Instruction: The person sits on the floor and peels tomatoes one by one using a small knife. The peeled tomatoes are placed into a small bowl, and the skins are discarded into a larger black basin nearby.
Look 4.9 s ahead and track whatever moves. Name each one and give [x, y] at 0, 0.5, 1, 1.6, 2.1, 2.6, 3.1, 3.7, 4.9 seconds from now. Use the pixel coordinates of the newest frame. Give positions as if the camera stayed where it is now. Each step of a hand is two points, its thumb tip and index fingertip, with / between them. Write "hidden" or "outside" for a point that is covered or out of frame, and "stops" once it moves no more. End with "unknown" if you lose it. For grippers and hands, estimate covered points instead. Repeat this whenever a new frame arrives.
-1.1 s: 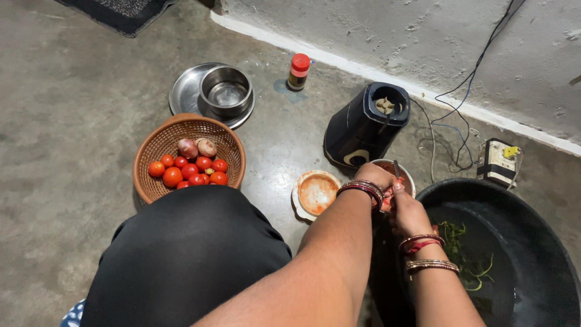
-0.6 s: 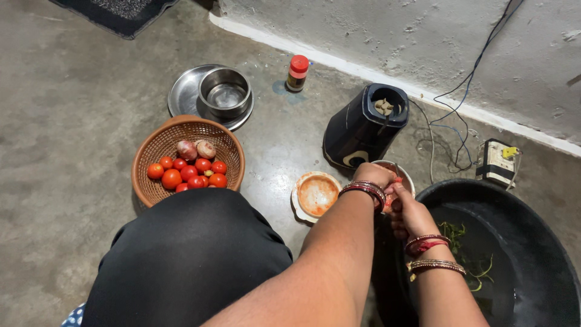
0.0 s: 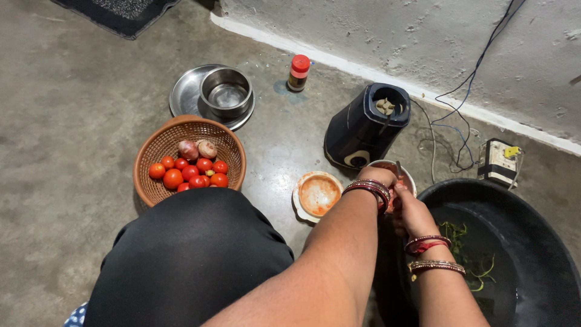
left hand: [396, 181]/[394, 175] [396, 182]/[387, 178] [397, 179]/[395, 174] [392, 186]/[395, 182] [396, 180]/[399, 180] [397, 183]/[395, 182] [395, 181]/[399, 182] [397, 182]/[401, 183] [394, 183]/[396, 187]

